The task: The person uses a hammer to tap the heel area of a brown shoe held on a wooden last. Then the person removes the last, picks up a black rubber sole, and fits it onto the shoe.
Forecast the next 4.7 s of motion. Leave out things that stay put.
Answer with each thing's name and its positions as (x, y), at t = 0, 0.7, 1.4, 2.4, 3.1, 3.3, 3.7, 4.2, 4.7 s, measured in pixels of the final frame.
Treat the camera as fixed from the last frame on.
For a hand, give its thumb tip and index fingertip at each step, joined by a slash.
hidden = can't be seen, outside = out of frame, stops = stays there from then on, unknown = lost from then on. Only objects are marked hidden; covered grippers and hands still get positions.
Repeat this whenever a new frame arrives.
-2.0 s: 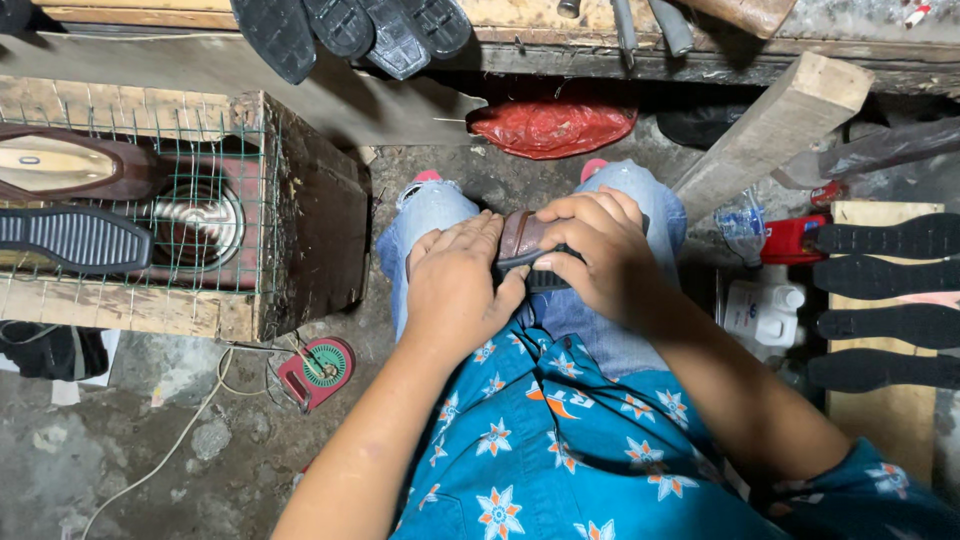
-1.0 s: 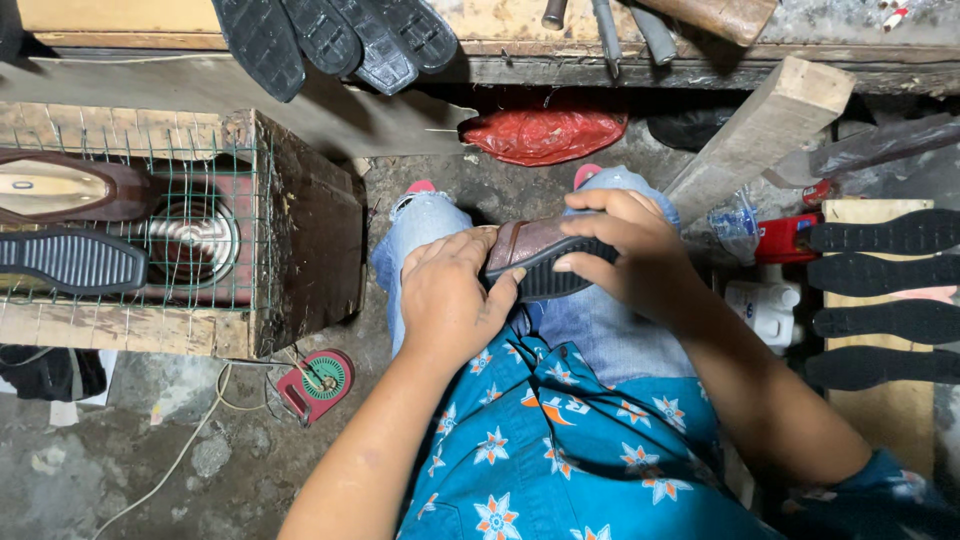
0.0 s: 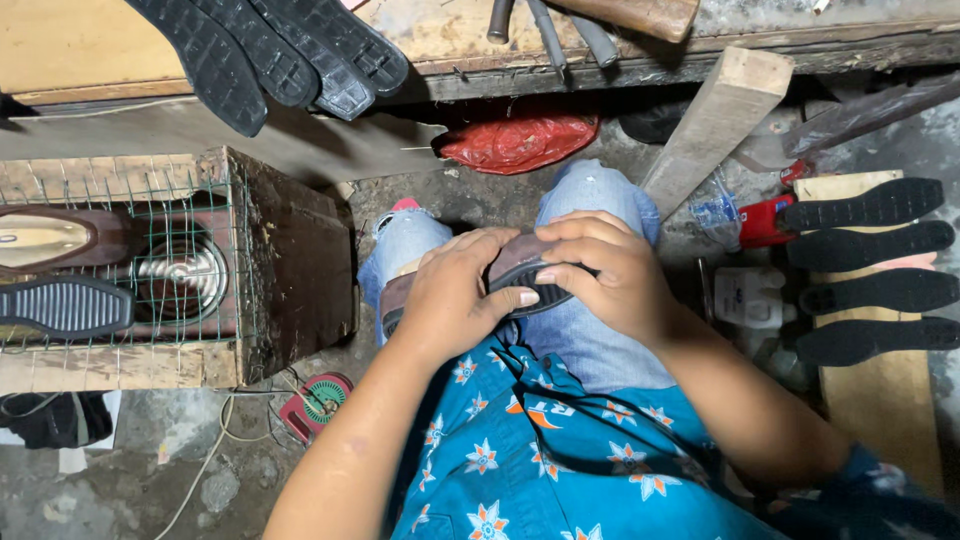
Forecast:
brown shoe with black rubber sole: (499, 280) (509, 278) (501, 288) (422, 239) (476, 279) (481, 276) (471, 295) (483, 287) (473, 292)
left hand: (533, 300)/(514, 235) (564, 302)/(539, 241) (554, 310)/(531, 252) (374, 265)/(352, 213) (481, 307)/(469, 268) (483, 294)/(469, 271) (486, 290)/(472, 280) (487, 293)/(486, 260) (511, 296)/(494, 274)
right hand: (546, 279)/(553, 259) (569, 286)/(566, 252) (569, 296)/(574, 249) (526, 338)/(528, 202) (508, 294)/(511, 260) (511, 284)/(518, 273) (503, 285)/(517, 270) (540, 297)/(539, 259) (534, 296)/(545, 254)

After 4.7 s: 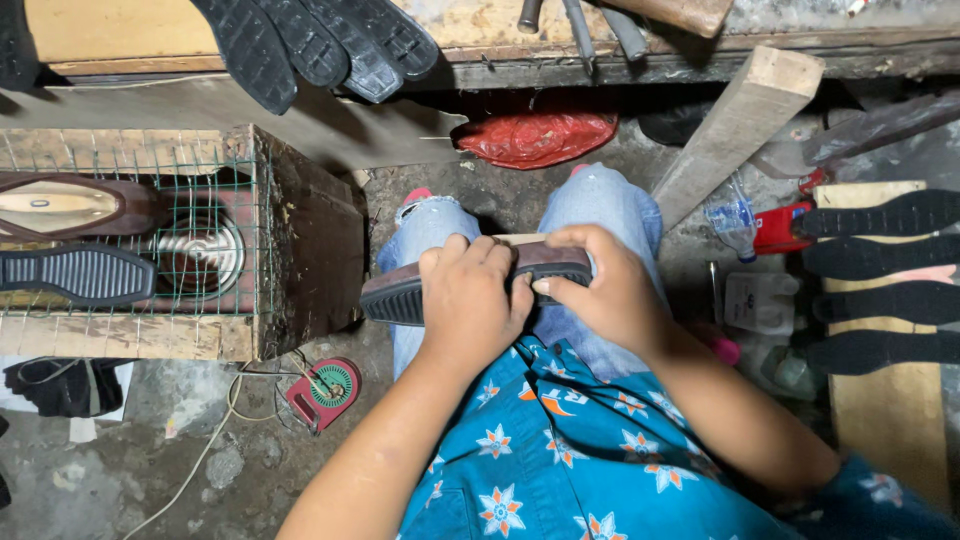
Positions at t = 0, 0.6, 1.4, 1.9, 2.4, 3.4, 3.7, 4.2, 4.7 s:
brown shoe with black rubber sole: (487, 279) (487, 281) (465, 273) (459, 281) (449, 284) (443, 290) (458, 291) (512, 256) (513, 284)
left hand: (526, 284)/(510, 261) (523, 284)/(508, 257) (457, 278)/(439, 268) (460, 284)/(438, 266) (426, 289)/(411, 270) (422, 298)/(388, 251) (444, 316)/(413, 260) (536, 288)/(518, 203) (528, 308)/(508, 226)
right hand: (547, 286)/(561, 245) (551, 288)/(552, 250) (489, 280)/(489, 262) (484, 293)/(477, 257) (469, 294)/(459, 256) (473, 282)/(471, 251) (489, 299)/(471, 260) (532, 271)/(522, 228) (536, 293)/(541, 268)

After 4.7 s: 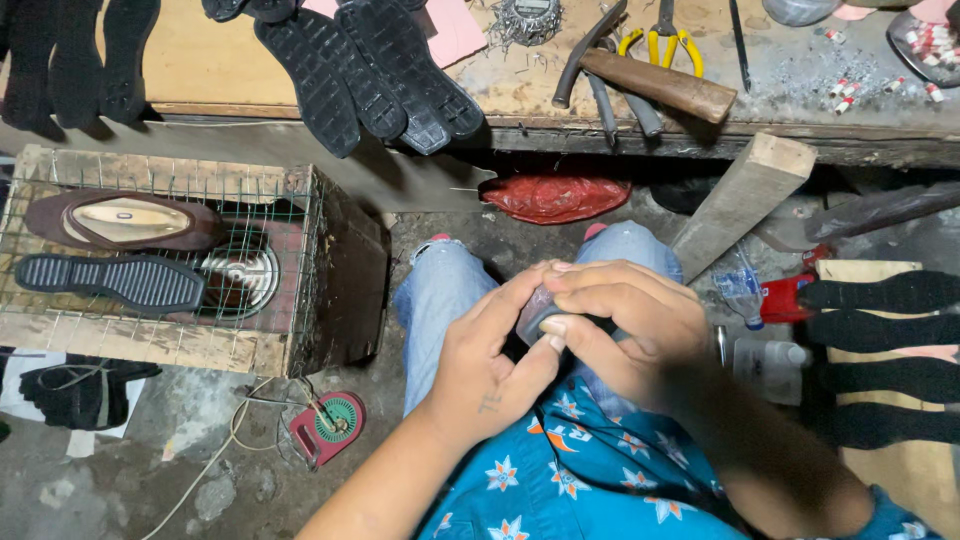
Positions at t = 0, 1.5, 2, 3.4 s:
brown shoe with black rubber sole: (543, 318) (492, 332) (507, 329) (529, 294)
left hand: (555, 341)/(542, 266) (482, 332)/(476, 305) (455, 338)/(461, 319) (506, 346)/(485, 265)
right hand: (562, 328)/(570, 304) (505, 330)/(518, 312) (464, 345)/(480, 322) (568, 287)/(565, 240)

